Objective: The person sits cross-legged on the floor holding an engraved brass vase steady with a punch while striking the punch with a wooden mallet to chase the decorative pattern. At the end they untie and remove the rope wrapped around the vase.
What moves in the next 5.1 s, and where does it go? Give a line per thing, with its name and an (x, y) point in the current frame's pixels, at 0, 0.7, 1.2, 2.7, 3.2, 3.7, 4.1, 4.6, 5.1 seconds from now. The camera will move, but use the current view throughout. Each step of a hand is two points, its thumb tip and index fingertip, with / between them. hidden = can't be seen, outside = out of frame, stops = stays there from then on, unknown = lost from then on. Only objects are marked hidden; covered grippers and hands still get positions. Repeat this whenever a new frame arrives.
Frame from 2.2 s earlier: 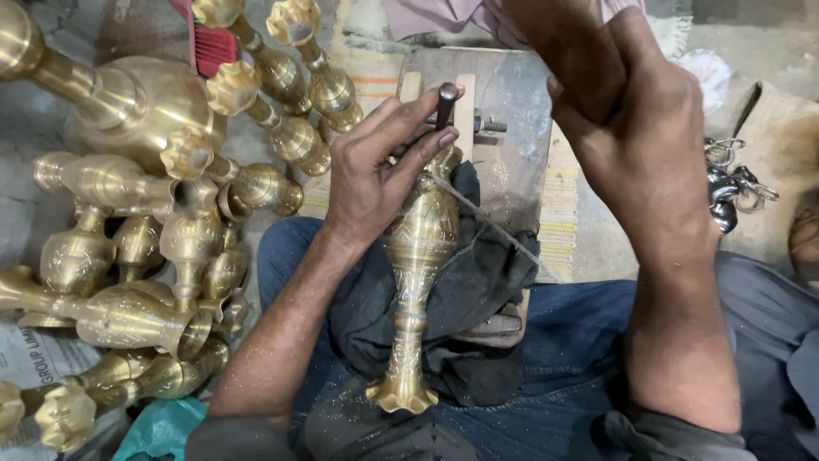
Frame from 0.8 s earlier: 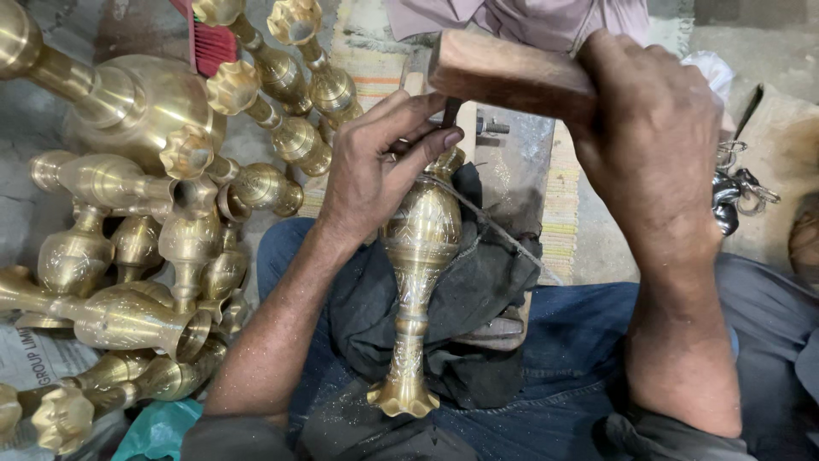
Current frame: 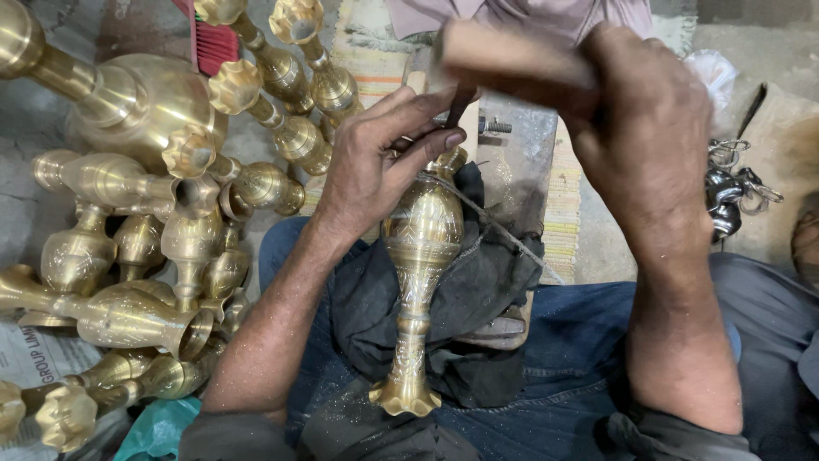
wooden mallet: (557, 77) (598, 49) (540, 83) (548, 81) (587, 56) (539, 89) (533, 94) (446, 122) (478, 111)
metal punch: (456, 110) (458, 111) (455, 116) (455, 119) (457, 121) (449, 129) (447, 133) (356, 132) (415, 128)
left hand: (457, 143)/(451, 96) (455, 143)/(457, 95) (460, 142)/(461, 96) (455, 146)/(460, 107) (448, 150)/(464, 107) (451, 151)/(464, 114) (444, 156)/(460, 126) (369, 137)/(367, 109) (422, 153)/(413, 115)
right hand: (559, 94)/(589, 67) (561, 84)/(559, 50) (550, 94)/(567, 54) (553, 96)/(577, 73) (564, 88)/(578, 58) (556, 92)/(577, 82) (550, 95)/(572, 82) (464, 172)/(467, 141) (472, 161)/(478, 148)

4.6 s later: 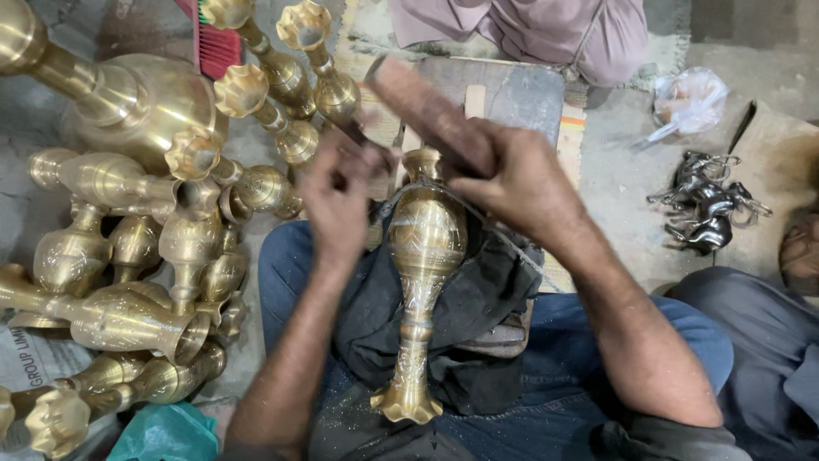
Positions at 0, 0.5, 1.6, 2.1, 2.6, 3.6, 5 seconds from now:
wooden mallet: (448, 131) (480, 121) (563, 98) (568, 100) (565, 98) (606, 78) (542, 90)
metal punch: (358, 138) (418, 136) (447, 140) (447, 145) (448, 138) (450, 129) (458, 123)
left hand: (372, 144)/(370, 116) (424, 161)/(417, 124) (451, 170)/(450, 137) (449, 162)/(447, 134) (452, 156)/(452, 116) (452, 153)/(447, 110) (459, 151)/(456, 109)
right hand: (464, 181)/(468, 150) (473, 170)/(478, 157) (595, 94)/(599, 78) (577, 81)/(595, 66) (573, 90)/(588, 65) (584, 97)/(588, 75) (552, 111)/(569, 75)

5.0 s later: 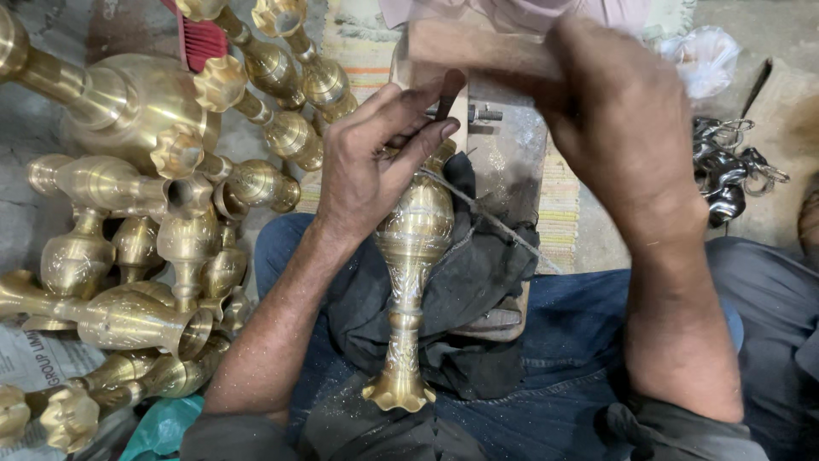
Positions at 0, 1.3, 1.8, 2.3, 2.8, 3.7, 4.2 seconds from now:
wooden mallet: (531, 61) (537, 64) (590, 31) (587, 34) (534, 68) (533, 66) (590, 38)
left hand: (448, 132)/(442, 88) (454, 140)/(452, 100) (451, 138)/(452, 88) (454, 137)/(454, 87) (452, 135)/(456, 94) (450, 139)/(457, 107) (445, 139)/(455, 94)
right hand: (543, 84)/(558, 43) (545, 64)/(559, 43) (555, 56)/(567, 34) (534, 58)/(563, 38) (541, 65)/(558, 58) (540, 58)/(547, 45) (553, 62)/(561, 42)

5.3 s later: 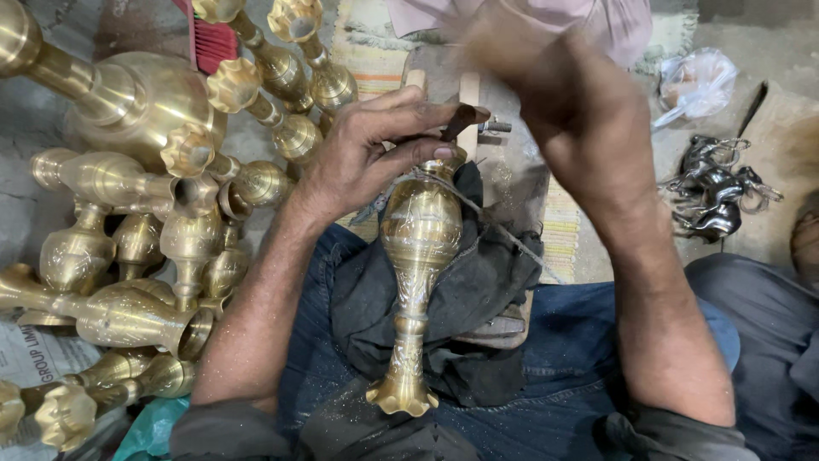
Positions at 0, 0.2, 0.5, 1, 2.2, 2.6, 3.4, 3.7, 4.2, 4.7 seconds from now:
wooden mallet: (544, 70) (474, 99) (468, 111) (469, 109) (573, 58) (558, 84) (600, 55) (621, 55) (551, 68) (548, 93)
metal punch: (457, 124) (352, 113) (378, 153) (421, 125) (446, 130) (445, 127) (443, 120) (450, 127) (449, 122) (449, 129)
left hand: (438, 158)/(450, 119) (380, 125)/(370, 88) (395, 169)/(385, 132) (433, 149)/(427, 110) (448, 153)/(447, 118) (447, 150)/(447, 110) (446, 144)/(444, 102) (451, 151)/(450, 107) (453, 148)/(448, 108) (456, 149)/(455, 115)
right hand: (530, 91)/(540, 47) (470, 140)/(483, 104) (466, 165)/(467, 146) (462, 161)/(470, 152) (575, 89)/(592, 53) (556, 78)/(579, 43) (561, 71)/(593, 38) (557, 79)/(590, 66) (551, 92)/(572, 46) (557, 92)/(580, 72)

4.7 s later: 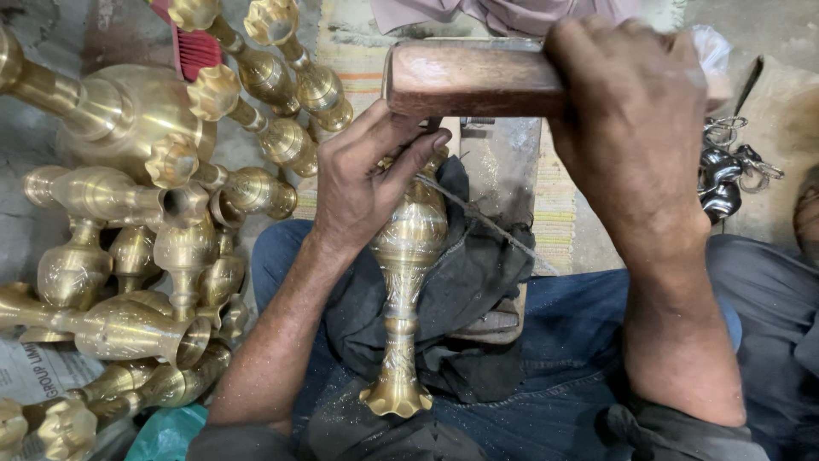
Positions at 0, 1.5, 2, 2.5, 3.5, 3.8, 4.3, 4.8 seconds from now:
wooden mallet: (531, 82) (536, 73) (545, 62) (555, 74) (559, 42) (538, 74) (570, 38) (526, 79)
metal punch: (434, 124) (444, 118) (429, 105) (436, 116) (444, 106) (441, 113) (448, 110) (438, 120)
left hand: (442, 144)/(438, 110) (448, 146)/(444, 110) (437, 133)/(428, 91) (442, 143)/(437, 98) (442, 142)/(439, 92) (445, 141)/(440, 100) (441, 145)/(440, 97) (438, 146)/(439, 110)
right hand: (541, 81)/(561, 59) (545, 78)/(558, 56) (563, 66)/(582, 49) (585, 67)/(597, 54) (543, 82)/(579, 63) (555, 76)/(574, 64) (552, 73)/(571, 55) (550, 86)/(563, 66)

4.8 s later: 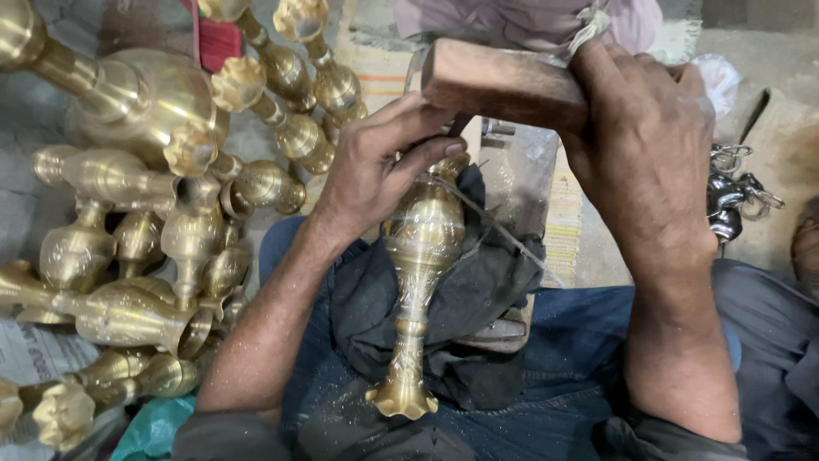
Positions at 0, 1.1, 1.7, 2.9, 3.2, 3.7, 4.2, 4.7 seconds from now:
wooden mallet: (548, 93) (561, 92) (610, 62) (554, 99) (592, 148) (599, 119) (577, 132) (572, 83)
metal punch: (457, 127) (453, 132) (460, 121) (450, 135) (305, 132) (400, 167) (381, 164) (326, 146)
engraved brass vase: (417, 271) (417, 271) (417, 271) (417, 271) (417, 271) (462, 265) (434, 292) (435, 283)
wooden work stand with clamp: (496, 190) (496, 190) (496, 190) (496, 190) (496, 190) (497, 185) (475, 196) (482, 192)
left hand: (455, 153)/(459, 117) (455, 154)/(456, 119) (454, 151)/(455, 104) (452, 157)/(454, 135) (323, 133)/(311, 111) (407, 175)/(412, 159) (393, 182)/(395, 167) (356, 141)/(347, 120)
right hand: (570, 103)/(586, 85) (580, 85)/(598, 66) (549, 83)/(578, 28) (579, 101)/(605, 87) (548, 166)/(562, 169) (545, 136)/(562, 139) (533, 147)/(553, 139) (551, 118)/(601, 90)

